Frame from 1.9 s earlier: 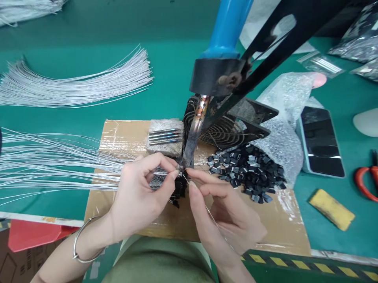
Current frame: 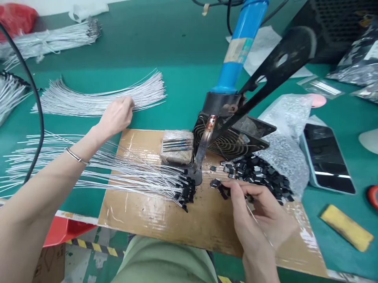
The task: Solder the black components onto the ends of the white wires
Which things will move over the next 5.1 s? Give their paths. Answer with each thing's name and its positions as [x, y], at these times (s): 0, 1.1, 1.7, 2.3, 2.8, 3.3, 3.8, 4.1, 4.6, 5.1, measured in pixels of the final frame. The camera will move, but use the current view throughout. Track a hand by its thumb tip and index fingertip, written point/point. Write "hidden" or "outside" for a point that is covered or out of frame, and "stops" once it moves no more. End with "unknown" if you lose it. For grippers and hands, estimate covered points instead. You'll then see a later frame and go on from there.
thin silver solder wire: [252, 215] [252, 216] [263, 222] [262, 223] [239, 225] [225, 223] [222, 222] [222, 219] [224, 218] [220, 215]
pair of white wires: hidden [106, 118] [111, 125] [105, 123] [94, 152] [116, 167] [118, 167] [121, 169] [125, 170] [126, 170]
left hand: [131, 110]/[135, 107] [129, 104]/[129, 107] [146, 122]/[148, 127] [138, 115]/[135, 116] [138, 181]/[132, 187] [152, 187]/[145, 193] [165, 196]/[164, 199] [190, 198]/[189, 210] [187, 193]/[184, 202] [188, 191]/[183, 200]
right hand: [233, 183]/[232, 192] [232, 184]/[233, 193] [247, 184]/[237, 189] [244, 184]/[235, 190] [219, 199]/[203, 209] [190, 201]/[193, 214] [192, 201]/[193, 215] [195, 201]/[196, 212] [203, 194]/[193, 197] [196, 197]/[189, 192]

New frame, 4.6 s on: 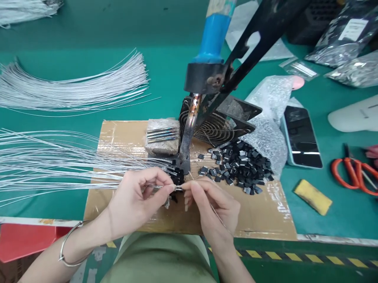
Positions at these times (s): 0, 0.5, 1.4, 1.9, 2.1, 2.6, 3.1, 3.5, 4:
thin silver solder wire: [211, 207] [207, 204] [209, 202] [210, 201] [210, 200] [209, 199] [205, 200] [207, 200] [208, 199]
left hand: [174, 186]/[172, 195] [175, 184]/[171, 193] [172, 184]/[168, 195] [170, 181]/[169, 191] [169, 181]/[170, 191] [171, 179]/[169, 186] [171, 179]/[170, 189] stops
right hand: [190, 184]/[181, 189] [183, 189]/[176, 184] [182, 187]/[177, 190] [184, 184]/[177, 186] [185, 182]/[178, 185] [185, 183]/[177, 180] [182, 184]/[177, 182] [183, 185]/[179, 187] [183, 185]/[178, 185]

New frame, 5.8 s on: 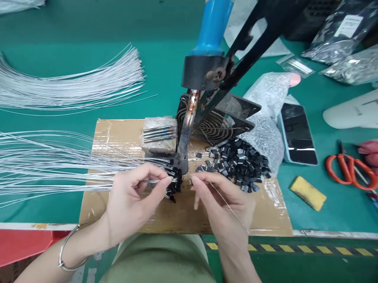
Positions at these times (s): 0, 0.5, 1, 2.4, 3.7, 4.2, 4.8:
thin silver solder wire: [224, 201] [214, 200] [213, 199] [212, 200] [211, 202] stops
pair of white wires: [100, 171] [102, 170] [102, 169] [104, 157] stops
small black component: [192, 181] [177, 179] [176, 178] [177, 162] stops
left hand: [165, 179]/[166, 185] [171, 179]/[172, 188] [172, 178]/[172, 186] [173, 162]/[173, 169] stops
right hand: [193, 179]/[191, 178] [181, 179]/[180, 177] [181, 179]/[178, 177] [192, 180]/[195, 189] [190, 180]/[194, 189] stops

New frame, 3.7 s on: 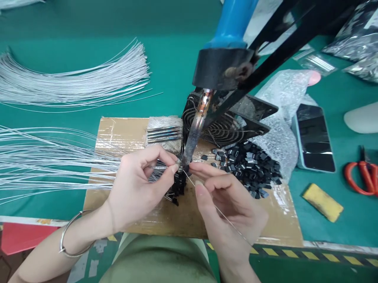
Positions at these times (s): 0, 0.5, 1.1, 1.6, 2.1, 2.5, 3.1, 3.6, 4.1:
right hand: [195, 184]/[199, 195] [195, 185]/[197, 196] [194, 184]/[197, 196] [194, 182]/[196, 193] [194, 185]/[195, 195] [193, 183]/[193, 193] [192, 184]/[192, 193] [193, 181]/[192, 191] [191, 183]/[192, 189]

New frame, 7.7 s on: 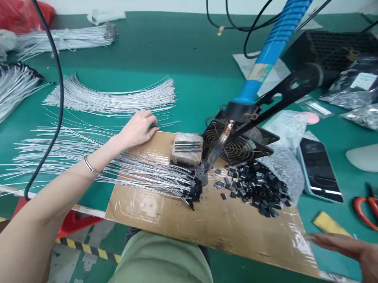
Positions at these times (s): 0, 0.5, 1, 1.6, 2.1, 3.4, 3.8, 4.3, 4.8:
thin silver solder wire: hidden hidden hidden [228, 237] [228, 230] [228, 213] [229, 211] stops
pair of white wires: [118, 127] [116, 125] [107, 146] [134, 162] [134, 166] [141, 165] stops
left hand: [157, 128]/[157, 127] [152, 118]/[154, 120] [154, 174]/[148, 182] [173, 189]/[166, 198] [180, 197]/[175, 204] [192, 190]/[187, 197] [192, 191]/[188, 200] [190, 189]/[188, 198] [192, 187]/[191, 195]

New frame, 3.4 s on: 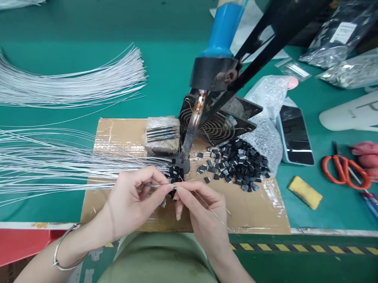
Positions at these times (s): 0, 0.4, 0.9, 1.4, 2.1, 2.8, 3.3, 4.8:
thin silver solder wire: [208, 207] [208, 205] [208, 203] [209, 203] [208, 206] [208, 206] [213, 203] [234, 208]
left hand: [170, 186]/[166, 194] [170, 187]/[167, 196] [168, 185]/[167, 194] [170, 183]/[169, 192] [171, 182]/[169, 189] [169, 183]/[170, 192] [169, 185]/[168, 195] [170, 180]/[169, 185]
right hand: [180, 190]/[174, 190] [180, 190]/[177, 192] [182, 188]/[177, 189] [184, 186]/[178, 188] [182, 187]/[177, 183] [182, 187]/[178, 187] [181, 188]/[179, 194] [203, 182]/[203, 176]

